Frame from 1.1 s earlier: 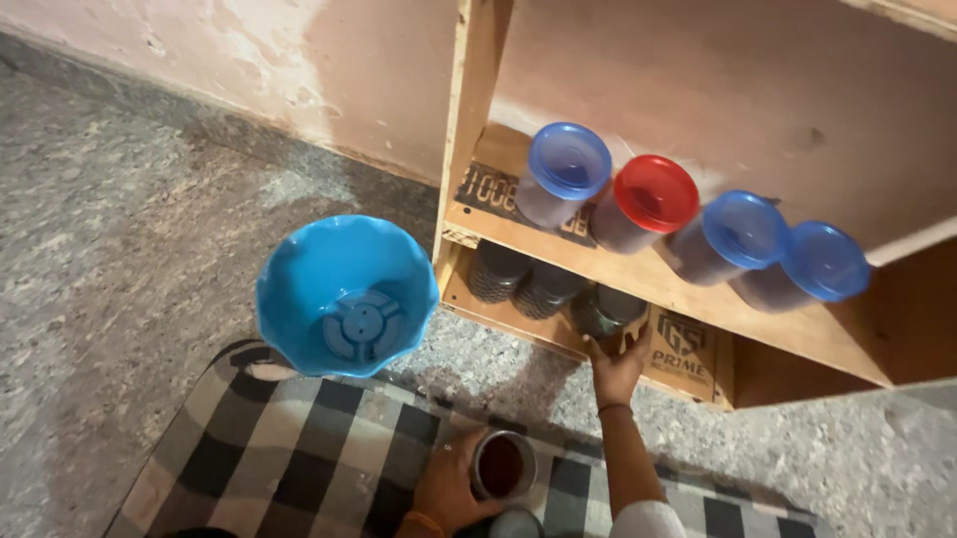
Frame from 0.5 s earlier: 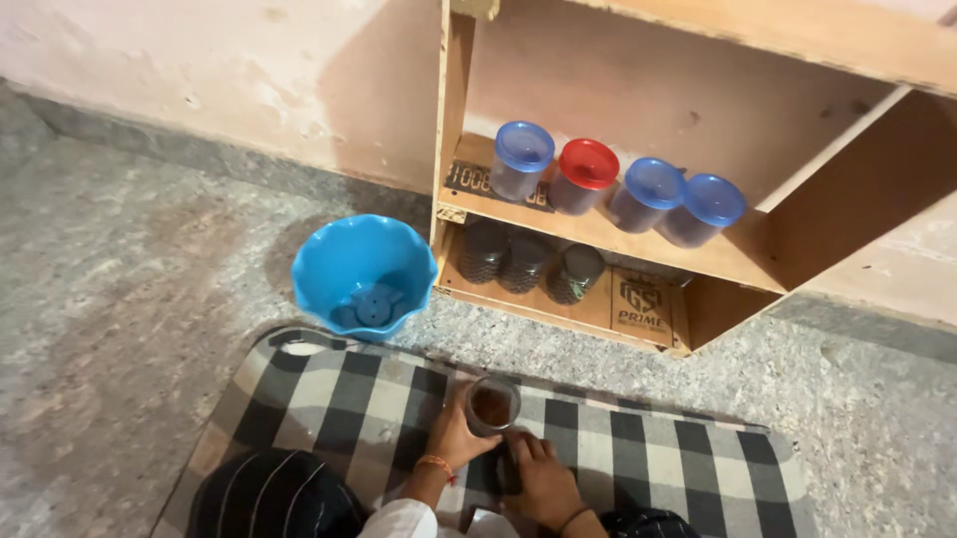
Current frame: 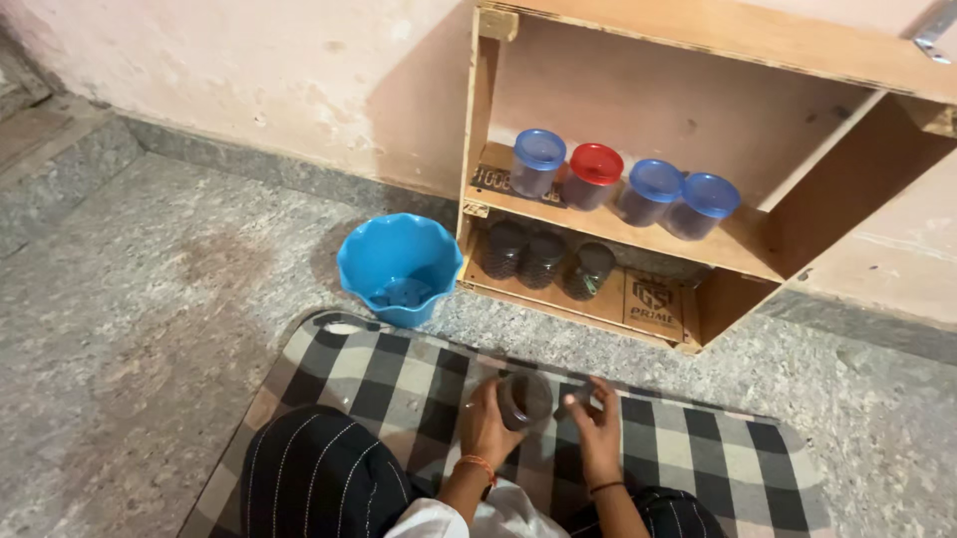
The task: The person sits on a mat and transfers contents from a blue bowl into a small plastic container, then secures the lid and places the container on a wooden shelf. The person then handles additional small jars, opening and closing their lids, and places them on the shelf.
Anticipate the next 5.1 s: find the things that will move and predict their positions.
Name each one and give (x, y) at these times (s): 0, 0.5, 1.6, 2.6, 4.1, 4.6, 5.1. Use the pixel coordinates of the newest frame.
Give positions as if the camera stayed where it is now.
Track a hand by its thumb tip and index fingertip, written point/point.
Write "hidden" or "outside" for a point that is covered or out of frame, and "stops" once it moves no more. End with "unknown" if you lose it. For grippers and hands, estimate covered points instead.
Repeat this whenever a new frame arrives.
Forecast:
small dark textured plastic jar: (522, 400) (518, 415) (527, 421) (533, 433) (523, 413) (524, 420) (528, 421)
dark round jar lid: (582, 399) (545, 405) (540, 420) (543, 433) (574, 409) (554, 418) (554, 420)
left hand: (527, 430)/(497, 377) (530, 447)/(501, 379) (539, 448)/(525, 387) (541, 464)/(533, 392) (530, 453)/(512, 382) (532, 457)/(521, 386) (543, 454)/(522, 387)
right hand: (567, 402)/(590, 382) (534, 421)/(553, 417) (524, 447)/(537, 399) (532, 470)/(533, 416) (558, 437)/(584, 377) (540, 446)/(562, 382) (539, 452)/(563, 387)

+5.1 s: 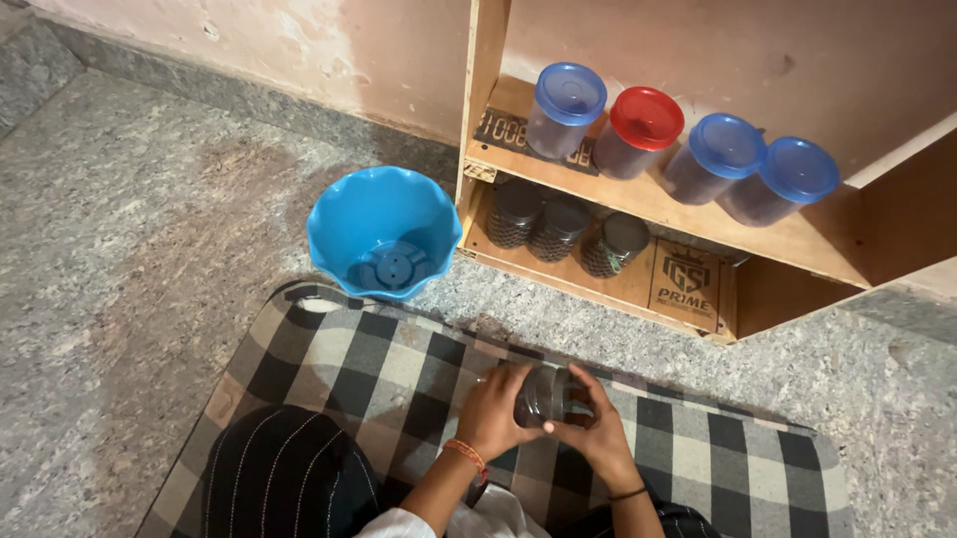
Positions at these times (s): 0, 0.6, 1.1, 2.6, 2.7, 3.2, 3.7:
small dark textured plastic jar: (534, 398) (532, 394) (530, 400) (564, 376) (568, 375) (650, 320) (676, 278)
dark round jar lid: (561, 396) (558, 393) (553, 402) (574, 361) (580, 360) (672, 313) (688, 269)
left hand: (549, 430)/(529, 364) (533, 426)/(533, 360) (525, 428)/(538, 369) (562, 403)/(542, 339) (564, 399)/(544, 340) (531, 410)/(516, 370) (531, 418)/(518, 376)
right hand: (545, 428)/(569, 365) (542, 429)/(566, 362) (541, 442)/(548, 377) (548, 402)/(581, 362) (552, 401)/(584, 362) (619, 330)/(668, 317) (643, 285)/(691, 266)

